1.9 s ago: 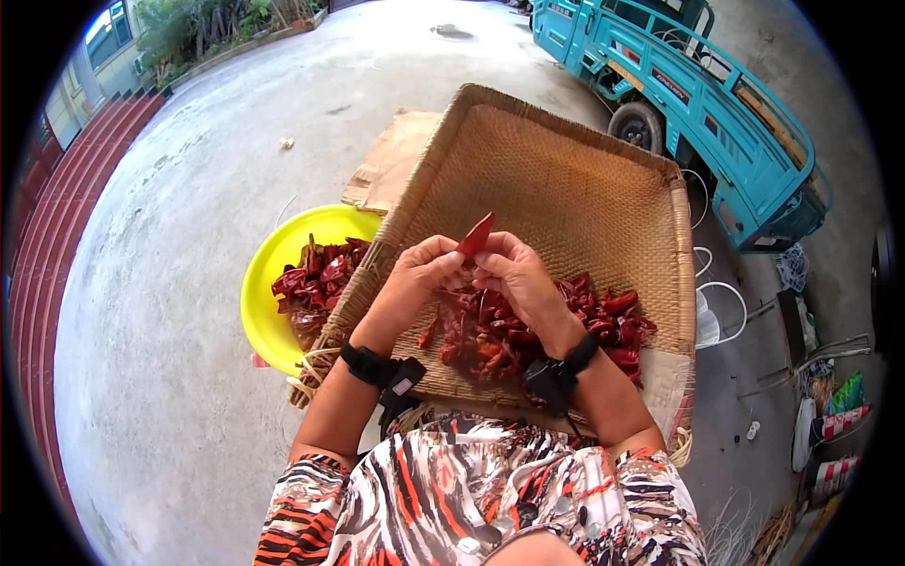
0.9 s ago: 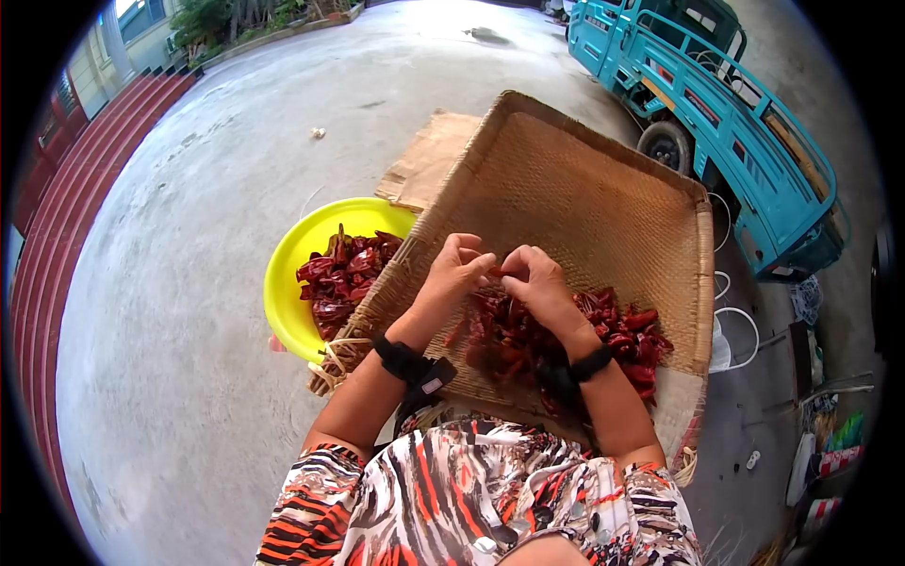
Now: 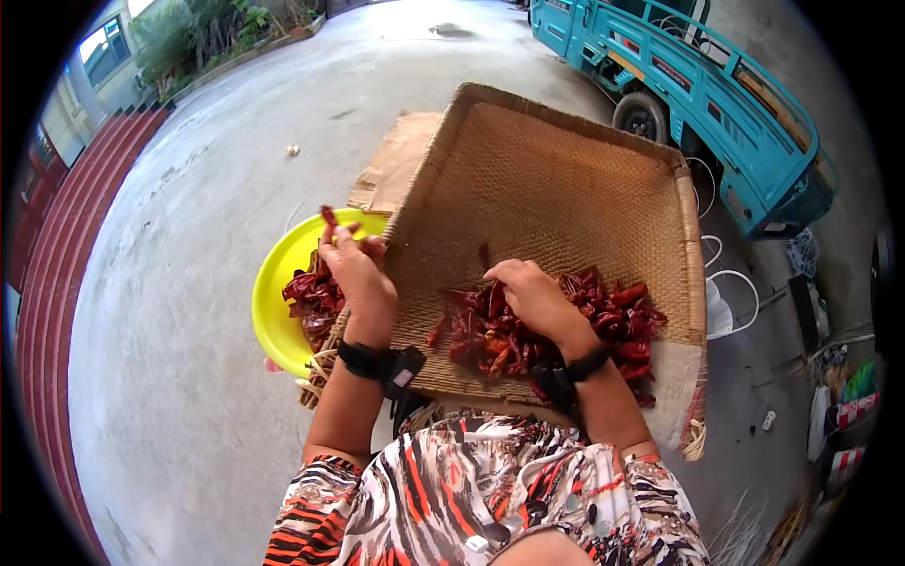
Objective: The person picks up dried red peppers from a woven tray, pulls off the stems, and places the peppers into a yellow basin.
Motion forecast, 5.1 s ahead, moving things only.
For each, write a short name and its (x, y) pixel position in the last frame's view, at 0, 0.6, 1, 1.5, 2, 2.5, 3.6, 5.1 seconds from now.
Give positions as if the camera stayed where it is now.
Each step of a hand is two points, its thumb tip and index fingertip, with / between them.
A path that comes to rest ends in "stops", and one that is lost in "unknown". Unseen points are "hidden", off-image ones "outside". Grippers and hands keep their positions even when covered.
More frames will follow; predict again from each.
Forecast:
dried red pepper: hidden (508, 264) (495, 262) (319, 259) hidden hidden hidden hidden
dried red pepper: hidden hidden hidden hidden (481, 252) (485, 285) hidden hidden
left hand: (339, 229)/(340, 223) (475, 261)/(476, 251) (490, 283)/(491, 279) (332, 230)/(352, 219) (466, 250)/(462, 244) (493, 297)/(494, 291) (330, 227)/(352, 218) (464, 243)/(473, 249)
right hand: (508, 286)/(492, 277) (512, 277)/(515, 269) (507, 270)/(496, 274) (475, 305)/(471, 289) (491, 265)/(486, 260) (503, 260)/(507, 256) (629, 281)/(628, 270) (568, 281)/(572, 266)

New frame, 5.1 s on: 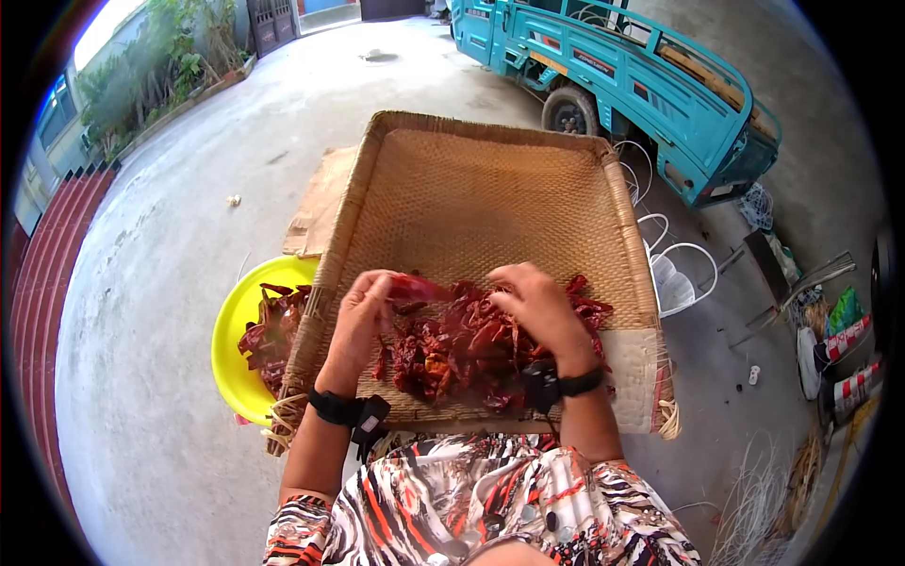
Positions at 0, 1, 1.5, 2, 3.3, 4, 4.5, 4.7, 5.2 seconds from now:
dried red pepper: hidden hidden (448, 292) (439, 315) (447, 311) (411, 263) (259, 301) hidden hidden
left hand: (385, 278)/(396, 281) (359, 276)/(364, 268) (431, 319)/(431, 316) (430, 326)/(429, 328) (418, 308)/(422, 294) (371, 275)/(380, 275) (275, 279)/(287, 274) (326, 274)/(326, 265) (428, 323)/(436, 315)
right hand: (495, 295)/(498, 279) (575, 287)/(576, 277) (442, 307)/(438, 300) (457, 294)/(453, 296) (468, 324)/(461, 303) (508, 300)/(510, 276) (566, 315)/(567, 298) (555, 297)/(552, 273) (476, 300)/(477, 273)

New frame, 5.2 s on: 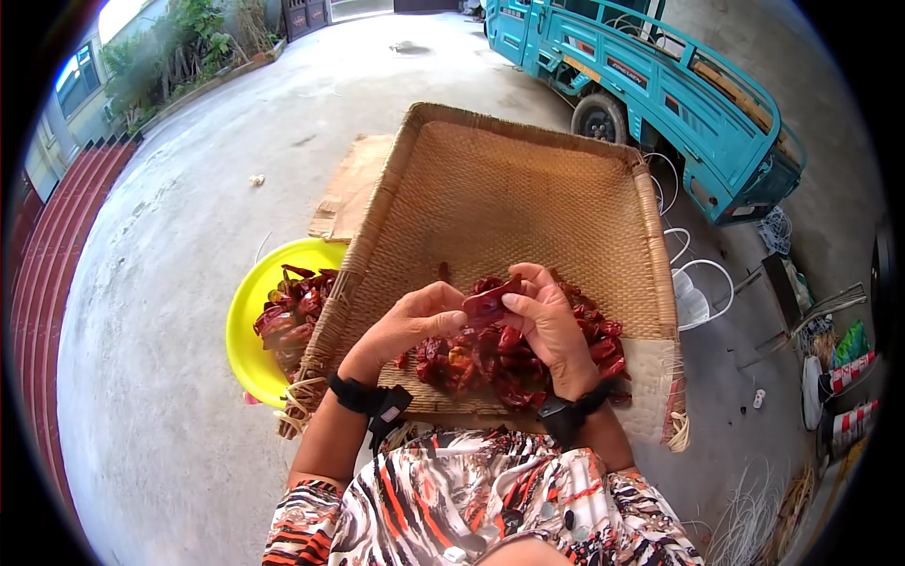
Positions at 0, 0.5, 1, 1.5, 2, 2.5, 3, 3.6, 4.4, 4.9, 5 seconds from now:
dried red pepper: (491, 301) (472, 322) (374, 227) hidden hidden hidden hidden hidden hidden hidden hidden
dried red pepper: hidden hidden hidden (570, 316) (477, 304) (469, 307) (293, 242) hidden hidden hidden hidden
dried red pepper: hidden hidden hidden hidden hidden hidden hidden (551, 274) (466, 313) (309, 255) hidden
left hand: (461, 315)/(467, 308) (456, 336)/(449, 335) (363, 251)/(369, 256) (341, 252)/(348, 247) (460, 309)/(464, 302) (450, 304)/(450, 314) (293, 262)/(308, 253) (423, 277)/(432, 276) (459, 321)/(456, 327) (308, 262)/(321, 258) (319, 264)/(330, 256)
right hand: (509, 296)/(512, 269) (476, 312)/(480, 294) (572, 298)/(572, 282) (584, 320)/(577, 305) (494, 316)/(495, 293) (482, 321)/(480, 306) (576, 285)/(579, 273) (547, 282)/(549, 273) (479, 305)/(476, 304) (507, 290)/(499, 284) (505, 291)/(499, 285)

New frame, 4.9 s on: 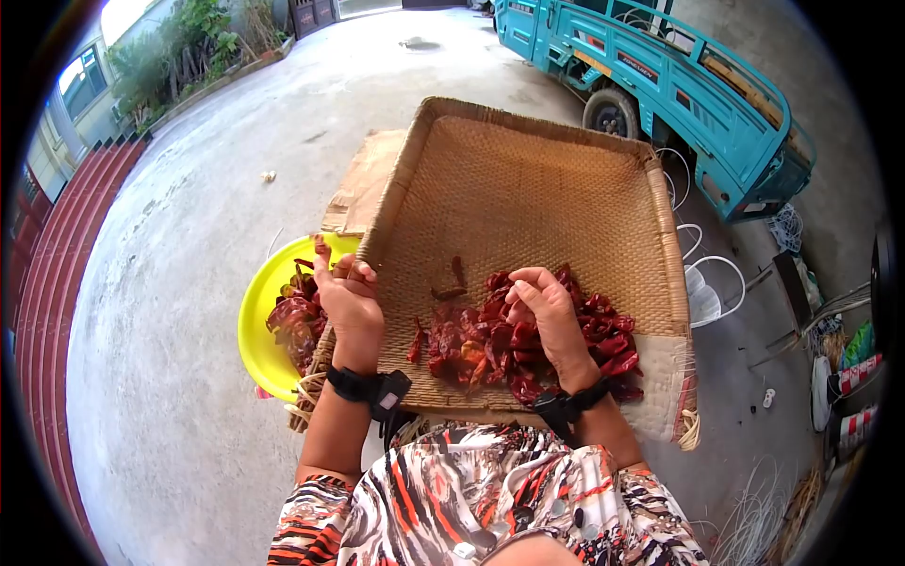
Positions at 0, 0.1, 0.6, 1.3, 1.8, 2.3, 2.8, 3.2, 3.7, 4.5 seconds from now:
thin dark dried pepper: (448, 293) (448, 293) (461, 299) (479, 309) (483, 297) hidden hidden hidden hidden hidden
left hand: (320, 256)/(334, 252) (332, 259)/(342, 250) (449, 316)/(451, 307) (469, 313)/(470, 302) (470, 306)/(473, 305) (315, 260)/(323, 253) (426, 270)/(428, 265) (428, 268)/(427, 264) (444, 273)/(448, 282) (345, 246)/(352, 242)
right hand: (520, 284)/(512, 278) (519, 285)/(512, 279) (510, 292)/(503, 286) (489, 309)/(485, 311) (502, 291)/(493, 294) (515, 286)/(507, 283) (456, 304)/(452, 279) (455, 282)/(453, 270) (465, 293)/(461, 279) (572, 288)/(565, 268)

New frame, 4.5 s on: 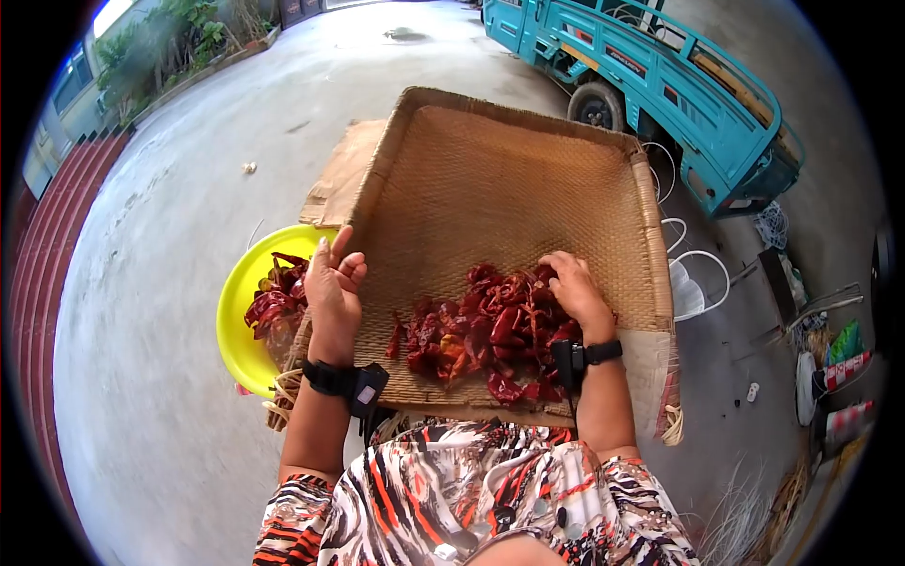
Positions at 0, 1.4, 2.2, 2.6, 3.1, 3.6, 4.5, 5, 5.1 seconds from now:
dried red pepper: (544, 273) (466, 310) hidden hidden hidden hidden hidden hidden hidden
dried red pepper: hidden hidden hidden (523, 273) (461, 299) hidden hidden hidden hidden
dried red pepper: hidden hidden hidden hidden hidden hidden hidden (437, 274) (409, 249)
left hand: (321, 240)/(329, 236) (448, 312)/(448, 317) (305, 243)/(321, 237) (421, 267)/(429, 258) (452, 298)/(454, 303) (292, 247)/(303, 243) (424, 272)/(424, 267) (423, 267)/(426, 267) (388, 248)/(394, 243)
right hand: (554, 281)/(547, 261) (485, 302)/(488, 292) (539, 289)/(541, 280) (530, 269)/(526, 261) (465, 279)/(463, 266) (496, 282)/(494, 272) (487, 274)/(490, 271) (466, 273)/(464, 269) (477, 265)/(476, 258)

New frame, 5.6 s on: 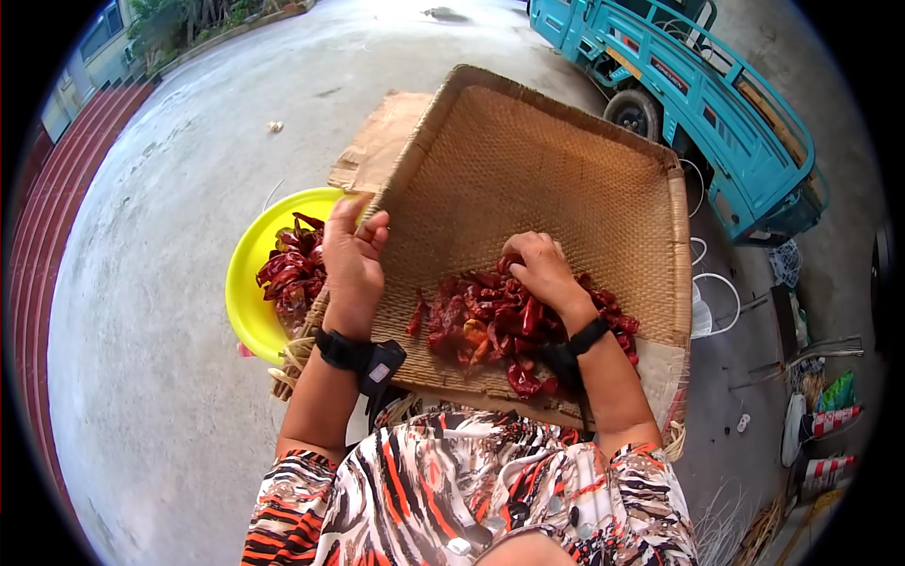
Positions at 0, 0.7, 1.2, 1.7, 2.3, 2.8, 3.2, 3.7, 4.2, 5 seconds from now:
dried red pepper: hidden hidden hidden (523, 283) (417, 181) hidden hidden hidden hidden hidden
dried red pepper: hidden hidden hidden hidden hidden hidden (531, 290) (501, 253) hidden hidden
left hand: (337, 199)/(353, 195) (468, 254)/(469, 259) (313, 207)/(329, 196) (496, 288)/(499, 287) (413, 209)/(423, 211) (342, 203)/(352, 195) (492, 278)/(493, 268) (472, 256)/(476, 265) (328, 206)/(341, 199) (491, 301)/(491, 306)
right hand: (515, 266)/(512, 254) (499, 274)/(496, 251) (544, 327)/(526, 309) (541, 271)/(544, 266) (575, 279)/(576, 271) (568, 324)/(574, 307) (543, 310)/(546, 296) (527, 313)/(532, 300) (528, 330)/(534, 317) (512, 308)/(517, 300)

